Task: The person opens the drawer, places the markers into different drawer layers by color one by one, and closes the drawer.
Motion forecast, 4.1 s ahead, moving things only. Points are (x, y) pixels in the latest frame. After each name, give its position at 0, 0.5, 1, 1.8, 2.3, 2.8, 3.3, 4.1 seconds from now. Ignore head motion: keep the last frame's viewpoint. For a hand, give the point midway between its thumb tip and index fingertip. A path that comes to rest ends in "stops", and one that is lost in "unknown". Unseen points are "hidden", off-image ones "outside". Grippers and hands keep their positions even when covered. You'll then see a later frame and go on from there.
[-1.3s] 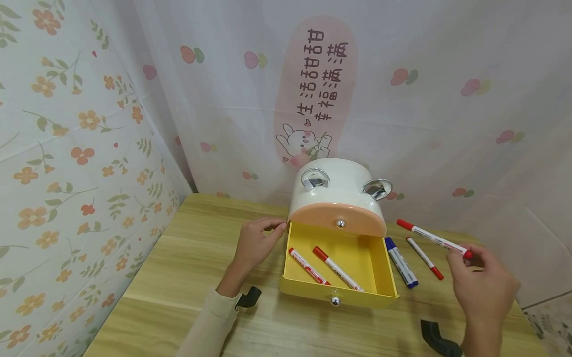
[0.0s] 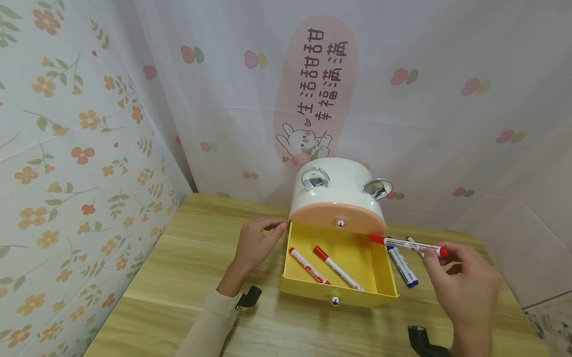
white marker with red cap and red end: (409, 245) (386, 247) (372, 251) (357, 252) (348, 253) (345, 254) stops
right hand: (439, 251) (411, 249) (392, 254) (379, 261) (370, 266) (367, 269) stops

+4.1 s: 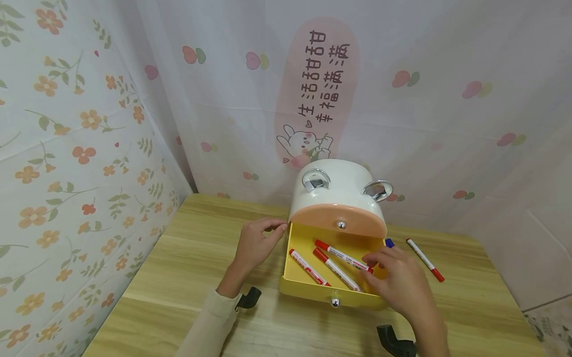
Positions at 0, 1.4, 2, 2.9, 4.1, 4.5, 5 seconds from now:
right hand: (366, 272) (382, 260) (431, 250) (445, 267) (441, 276) (439, 277) (436, 276)

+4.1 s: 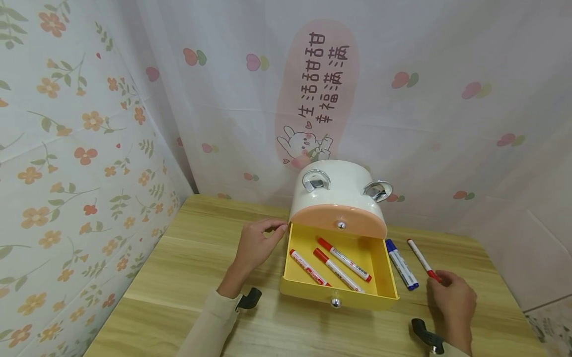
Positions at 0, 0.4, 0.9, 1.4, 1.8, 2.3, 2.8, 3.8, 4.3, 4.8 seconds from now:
slim white marker with red cap: (424, 260) (422, 260) (421, 259) (423, 258) (430, 259) (436, 258) (434, 258) (367, 246) (354, 246) (348, 255)
right hand: (441, 277) (440, 277) (437, 276) (439, 273) (447, 273) (457, 272) (457, 276) (387, 254) (374, 251) (368, 268)

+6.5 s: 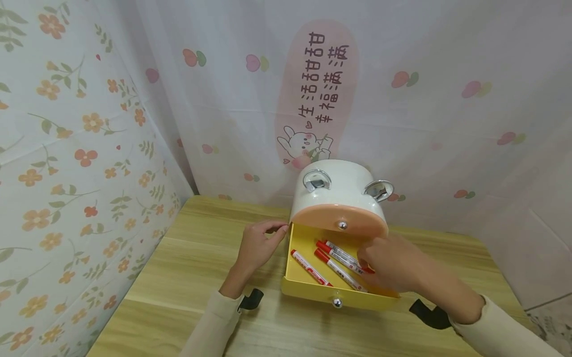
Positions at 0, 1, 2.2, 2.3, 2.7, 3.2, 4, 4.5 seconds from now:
yellow drawer with silver knob: (341, 271) (341, 271) (341, 271) (341, 271) (339, 270) (339, 265) (338, 253) (338, 247)
right hand: (367, 278) (362, 301) (340, 314) (340, 314) (339, 313) (338, 304) (336, 282) (337, 271)

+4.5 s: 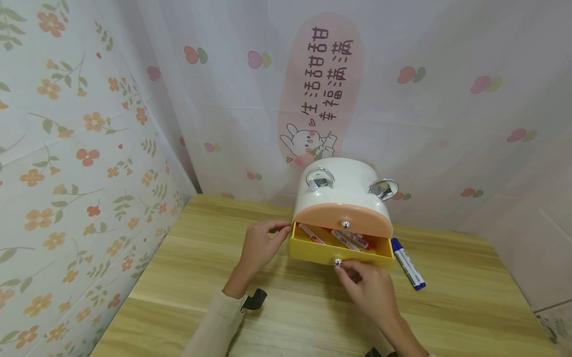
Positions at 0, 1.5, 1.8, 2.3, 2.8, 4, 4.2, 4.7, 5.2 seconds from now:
pale green drawer with silver knob: hidden (328, 253) (328, 253) (329, 252) (329, 252) (333, 257) (335, 259) (336, 266) (336, 272)
right hand: (341, 271) (340, 254) (342, 260) (336, 263) (335, 262) (335, 262) (334, 269) (336, 285) (333, 297)

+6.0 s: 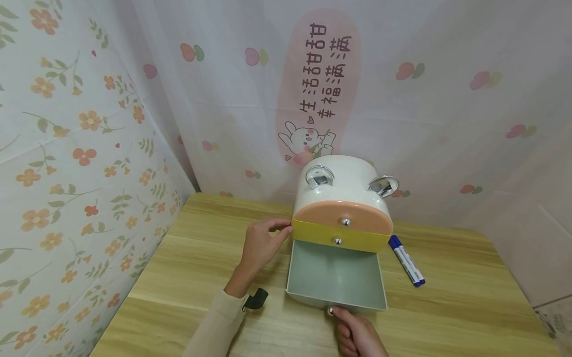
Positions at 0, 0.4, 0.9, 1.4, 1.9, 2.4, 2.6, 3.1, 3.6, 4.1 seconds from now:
right hand: (342, 321) (332, 321) (328, 324) (364, 280) (393, 258) (416, 257) (423, 259) (422, 264) stops

